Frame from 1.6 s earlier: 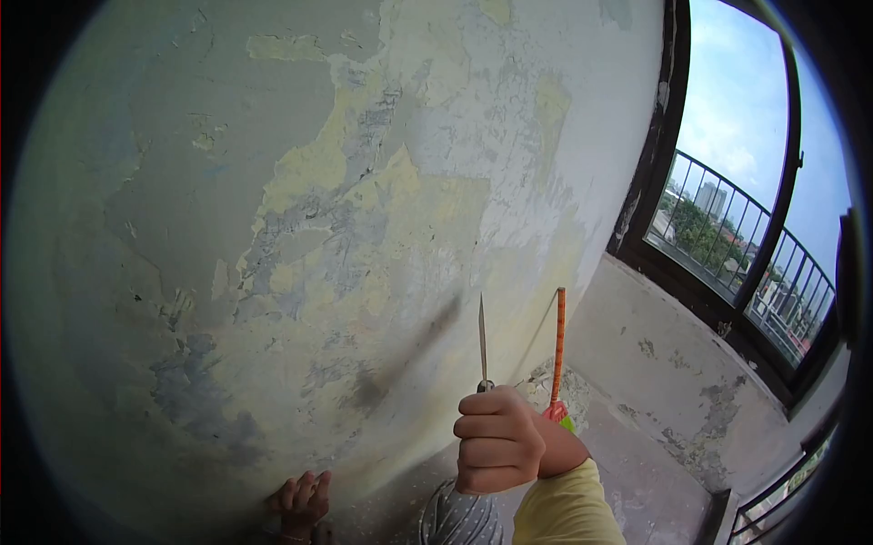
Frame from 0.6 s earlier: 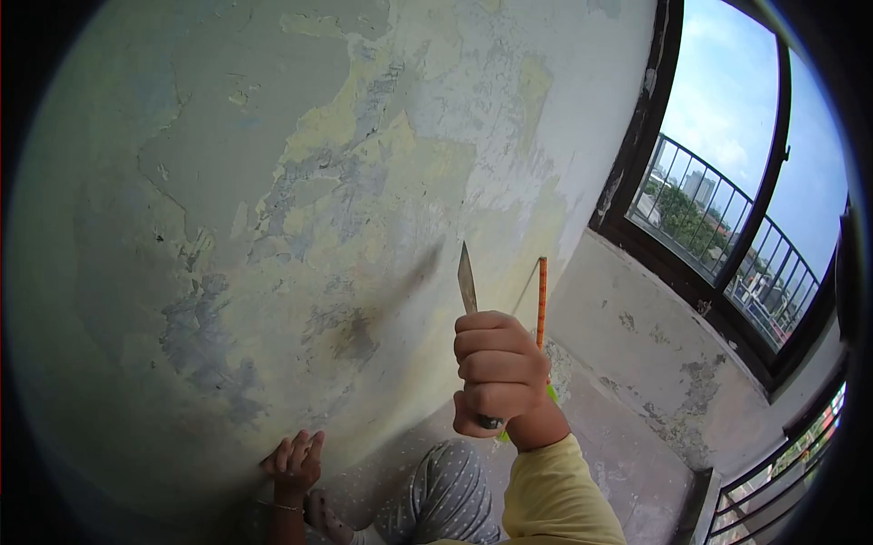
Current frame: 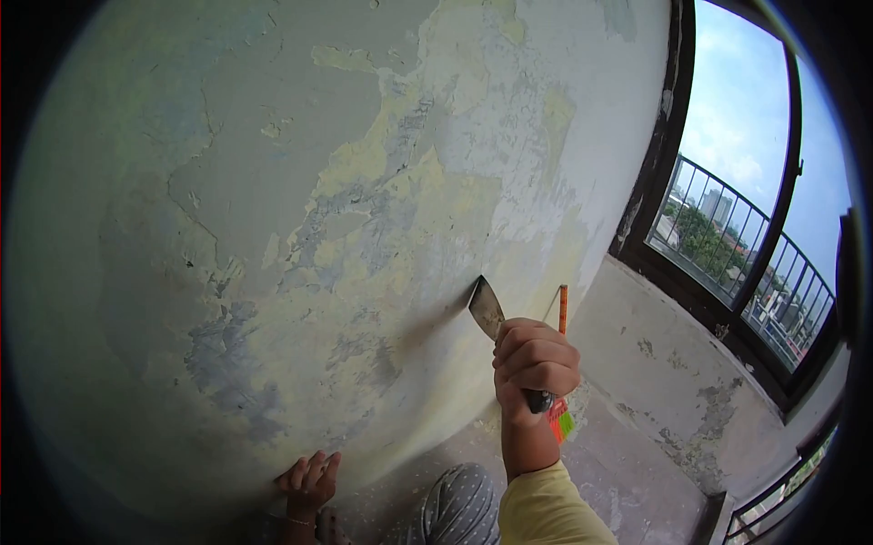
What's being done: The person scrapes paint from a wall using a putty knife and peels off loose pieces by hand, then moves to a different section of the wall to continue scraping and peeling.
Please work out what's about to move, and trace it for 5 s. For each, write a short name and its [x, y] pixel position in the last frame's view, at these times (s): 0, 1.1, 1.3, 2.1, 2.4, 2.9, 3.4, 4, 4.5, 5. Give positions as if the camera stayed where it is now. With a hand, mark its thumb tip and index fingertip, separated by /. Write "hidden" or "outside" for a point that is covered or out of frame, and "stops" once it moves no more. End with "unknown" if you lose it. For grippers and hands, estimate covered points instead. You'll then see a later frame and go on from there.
putty knife with black handle: [496, 328] [504, 320] [525, 352] [514, 331] [527, 345] [511, 317] [512, 329] [504, 318] [415, 304] [429, 301]
right hand: [503, 383]/[520, 385] [522, 360]/[536, 356] [553, 420]/[565, 408] [539, 375]/[558, 368] [553, 404]/[570, 393] [489, 310]/[512, 312] [533, 376]/[546, 367] [519, 358]/[538, 352] [400, 302]/[431, 295] [464, 336]/[489, 331]

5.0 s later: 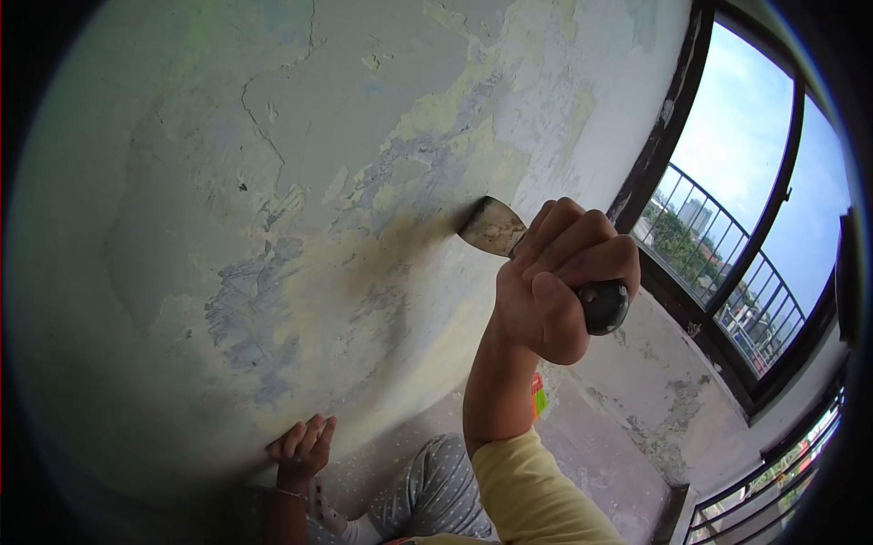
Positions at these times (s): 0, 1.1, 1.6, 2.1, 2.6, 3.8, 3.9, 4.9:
putty knife with black handle: [516, 245] [544, 170] [451, 363] [379, 406] [400, 350] [440, 347] [441, 348] [427, 387]
right hand: [550, 277]/[566, 276] [513, 163]/[526, 186] [434, 423]/[461, 440] [359, 490]/[380, 488] [357, 464]/[382, 451] [423, 430]/[437, 427] [427, 431]/[441, 428] [406, 450]/[427, 441]

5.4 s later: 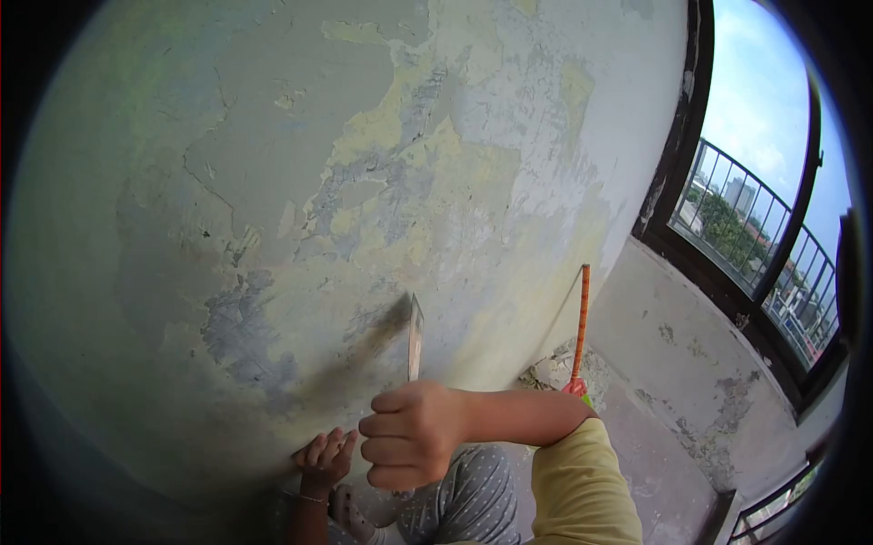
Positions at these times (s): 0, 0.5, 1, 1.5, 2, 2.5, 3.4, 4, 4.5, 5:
putty knife with black handle: [413, 373] [460, 298] [435, 347] [467, 339] [487, 449] [477, 482] [469, 525] outside outside [115, 539]
left hand: [341, 445]/[353, 435] [341, 446]/[354, 436] [341, 445]/[354, 435] [341, 450]/[352, 435] [287, 361]/[275, 304] [182, 300]/[131, 235] [248, 535]/[247, 533] outside outside [185, 532]/[184, 532]
right hand: [385, 435]/[399, 429] [397, 385]/[422, 383] [400, 416]/[423, 412] [454, 419]/[477, 416] [487, 434]/[492, 439] [486, 458]/[490, 461] [474, 493]/[480, 492] outside outside unknown

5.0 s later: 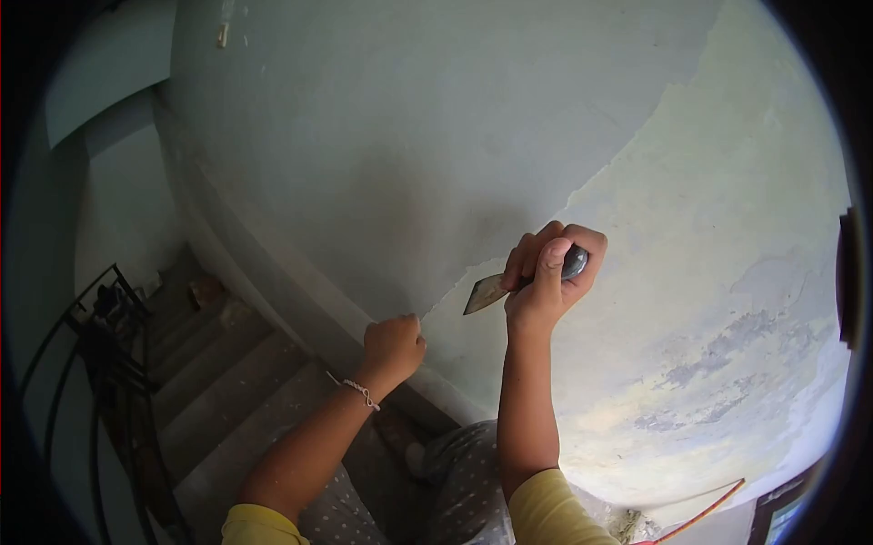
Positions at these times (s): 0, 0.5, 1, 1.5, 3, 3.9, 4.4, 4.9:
putty knife with black handle: [507, 282] [462, 286] [460, 268] [461, 260] [473, 242] [548, 167] [609, 104] [646, 67]
left hand: [421, 338]/[413, 335] [423, 328]/[404, 300] [446, 304]/[404, 242] [450, 302]/[411, 243] [412, 302]/[411, 247] [419, 300]/[413, 246] [412, 301]/[413, 246] [433, 301]/[415, 244]
right hand: [561, 239]/[557, 240] [499, 245]/[500, 271] [506, 226]/[507, 255] [510, 210]/[512, 242] [517, 163]/[530, 207] [607, 52]/[624, 112] outside/[671, 42] outside

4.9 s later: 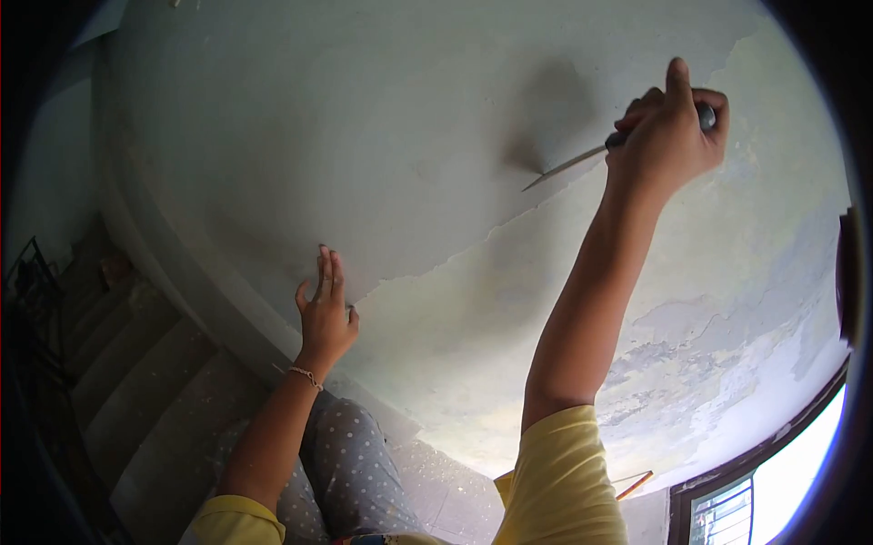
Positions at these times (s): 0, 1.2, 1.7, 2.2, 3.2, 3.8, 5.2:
putty knife with black handle: [607, 146] [690, 115] [746, 98] [740, 237] [432, 337] [430, 323] [508, 380]
left hand: [348, 309]/[336, 255] [377, 327]/[383, 274] [378, 329]/[389, 277] [364, 332]/[364, 277] [310, 330]/[320, 287] [308, 329]/[325, 291] [355, 252]/[356, 253]
right hand: [673, 60]/[683, 101] [736, 41]/[746, 75] unknown

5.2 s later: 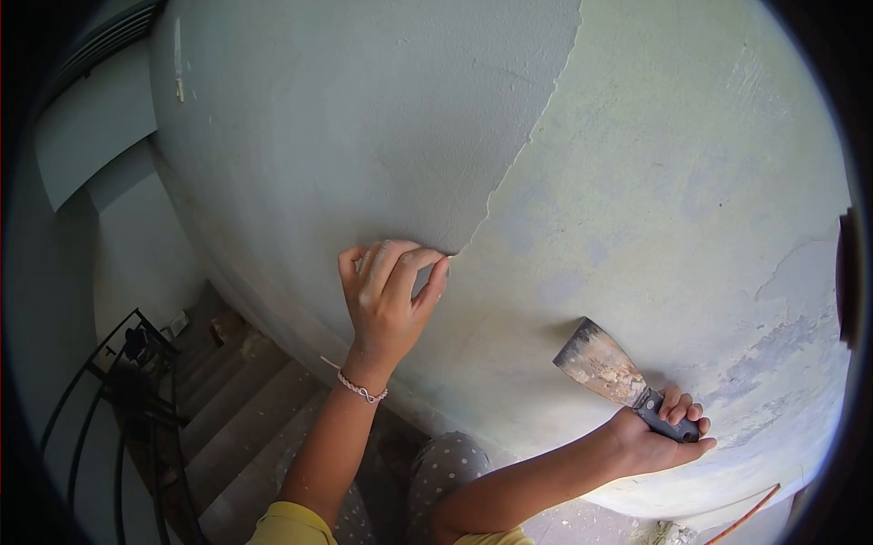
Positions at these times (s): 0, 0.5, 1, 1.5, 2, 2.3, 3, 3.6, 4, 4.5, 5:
putty knife with black handle: [640, 396] [631, 390] [620, 382] [519, 329] [482, 326] [476, 325] [486, 319] [475, 318] [473, 329] [430, 310] [365, 291]
small paint flake: [449, 256] [432, 244] hidden hidden hidden hidden hidden hidden hidden hidden hidden
left hand: [434, 258]/[432, 257] [414, 246]/[411, 243] [412, 258]/[412, 237] [414, 276]/[410, 253] [415, 280]/[410, 259] [415, 279]/[409, 260] [411, 270]/[407, 254] [417, 262]/[407, 243] [403, 256]/[395, 237] [410, 310]/[400, 277] [421, 363]/[397, 305]

